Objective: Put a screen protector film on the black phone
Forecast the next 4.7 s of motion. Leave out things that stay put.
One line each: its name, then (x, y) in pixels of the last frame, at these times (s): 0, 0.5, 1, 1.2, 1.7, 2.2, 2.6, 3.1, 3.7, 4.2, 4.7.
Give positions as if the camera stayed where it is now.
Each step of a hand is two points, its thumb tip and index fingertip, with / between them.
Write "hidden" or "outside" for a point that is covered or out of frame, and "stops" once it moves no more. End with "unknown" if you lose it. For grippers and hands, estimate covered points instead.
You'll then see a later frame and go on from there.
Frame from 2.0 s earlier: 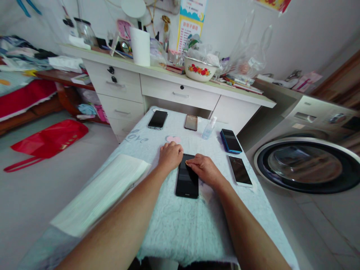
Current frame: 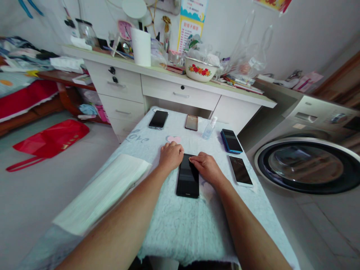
small folded cleaning wipe: (190, 160) (190, 160) (191, 160) (191, 160) (191, 160) (191, 159) (193, 157) (189, 162) (191, 161) (197, 157) (191, 158)
right hand: (192, 161)/(188, 161) (193, 160)/(188, 160) (193, 160)/(189, 160) (193, 160)/(189, 160) (193, 160)/(189, 160) (193, 160)/(189, 160) (195, 158)/(191, 159) (191, 163)/(187, 165) (193, 161)/(189, 162) (198, 157)/(195, 160) (192, 158)/(189, 160)

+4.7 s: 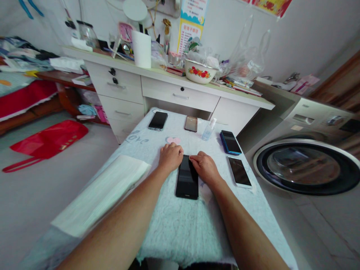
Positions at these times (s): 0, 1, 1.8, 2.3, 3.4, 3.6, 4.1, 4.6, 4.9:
small folded cleaning wipe: (190, 159) (187, 161) (194, 157) (184, 161) (182, 156) (185, 156) (181, 156) (191, 157) (189, 157)
right hand: (192, 160)/(188, 161) (189, 162)/(186, 163) (195, 157)/(195, 162) (185, 162)/(184, 165) (184, 157)/(182, 158) (186, 156)/(185, 157) (183, 157)/(181, 158) (193, 157)/(191, 158) (190, 157)/(189, 160)

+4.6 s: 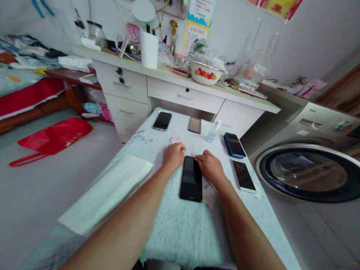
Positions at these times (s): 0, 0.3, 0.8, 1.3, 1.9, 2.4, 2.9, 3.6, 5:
small folded cleaning wipe: (195, 158) (193, 158) (186, 164) (188, 159) (188, 158) (186, 159) (184, 162) (193, 159) (196, 160)
right hand: (197, 159)/(195, 160) (194, 159)/(193, 161) (188, 165)/(186, 168) (190, 160)/(187, 162) (190, 158)/(188, 160) (187, 161)/(185, 161) (186, 163)/(184, 165) (195, 159)/(192, 161) (197, 161)/(195, 161)

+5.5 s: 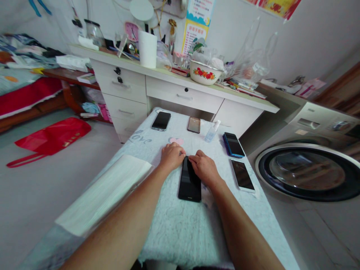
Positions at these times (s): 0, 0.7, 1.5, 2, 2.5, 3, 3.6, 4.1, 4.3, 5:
small folded cleaning wipe: (190, 159) (197, 159) (198, 163) (192, 165) (195, 161) (186, 168) (184, 168) (194, 161) (196, 161) (197, 160)
right hand: (191, 160)/(189, 162) (199, 161)/(197, 163) (199, 164)/(197, 166) (195, 167)/(192, 168) (196, 163)/(195, 165) (189, 171)/(187, 172) (187, 170)/(184, 172) (195, 162)/(193, 162) (198, 161)/(196, 162) (198, 160)/(197, 164)

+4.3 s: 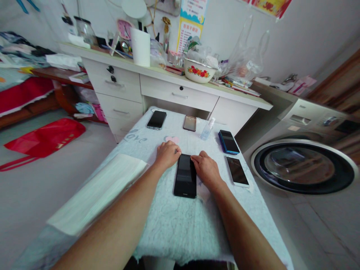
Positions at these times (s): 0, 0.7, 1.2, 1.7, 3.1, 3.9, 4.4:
small folded cleaning wipe: (192, 158) (192, 158) (186, 159) (179, 165) (182, 161) (186, 159) (181, 167)
right hand: (193, 159)/(191, 159) (193, 158)/(193, 162) (187, 161)/(186, 163) (182, 168)/(182, 171) (184, 162)/(182, 163) (187, 161)/(187, 163) (183, 169)/(182, 173)

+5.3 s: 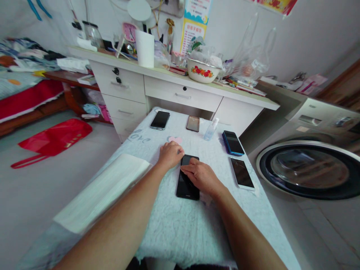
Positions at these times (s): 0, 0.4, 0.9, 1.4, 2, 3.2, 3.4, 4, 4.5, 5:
small folded cleaning wipe: (182, 169) (179, 177) (184, 167) (194, 162) (195, 163) (186, 171) (188, 169) (189, 169) (187, 171) (193, 165)
right hand: (184, 171)/(184, 175) (183, 179)/(180, 183) (186, 169)/(185, 173) (196, 163)/(193, 166) (196, 165)/(196, 170) (190, 173)/(188, 177) (191, 171)/(188, 174) (192, 170)/(190, 173) (190, 172)/(187, 174) (195, 166)/(191, 167)

